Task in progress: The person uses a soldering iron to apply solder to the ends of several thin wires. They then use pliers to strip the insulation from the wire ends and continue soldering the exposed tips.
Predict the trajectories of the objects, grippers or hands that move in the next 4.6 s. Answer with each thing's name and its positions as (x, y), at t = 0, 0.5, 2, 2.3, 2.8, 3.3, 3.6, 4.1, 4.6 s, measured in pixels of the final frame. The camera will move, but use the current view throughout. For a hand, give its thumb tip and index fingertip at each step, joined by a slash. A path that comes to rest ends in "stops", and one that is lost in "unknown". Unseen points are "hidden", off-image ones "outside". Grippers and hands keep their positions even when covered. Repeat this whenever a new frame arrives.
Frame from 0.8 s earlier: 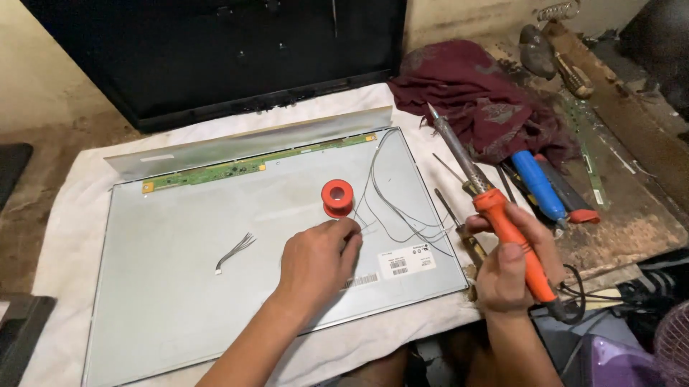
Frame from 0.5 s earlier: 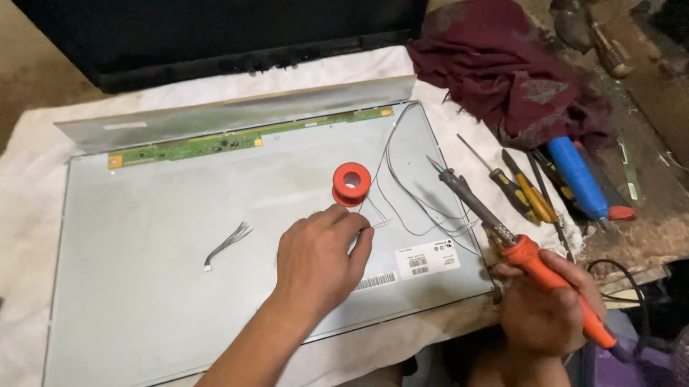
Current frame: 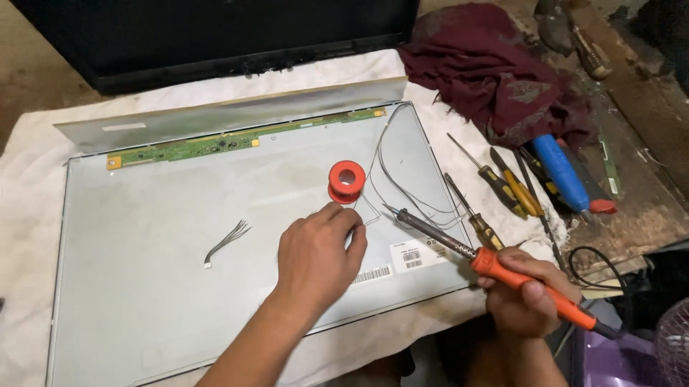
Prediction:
orange-handled soldering iron: (484, 261) (484, 265) (479, 264) (477, 263) (502, 249) (540, 235) (592, 219) (595, 219) (514, 236)
thin gray wires: (396, 188) (397, 187) (395, 187) (395, 186) (396, 185) (419, 192) (408, 181) (421, 191) (411, 185)
left hand: (354, 228)/(353, 235) (350, 224)/(351, 229) (349, 224)/(350, 230) (348, 223)/(348, 230) (352, 225)/(352, 232) (408, 227)/(408, 219) (417, 234)/(417, 228) (418, 244)/(415, 237) (365, 226)/(363, 228)
right hand: (528, 286)/(507, 261) (528, 288)/(508, 263) (520, 287)/(499, 261) (517, 287)/(497, 258) (546, 279)/(521, 252) (587, 271)/(560, 241) (594, 269)/(583, 229) (585, 261)/(576, 231) (544, 285)/(528, 248)

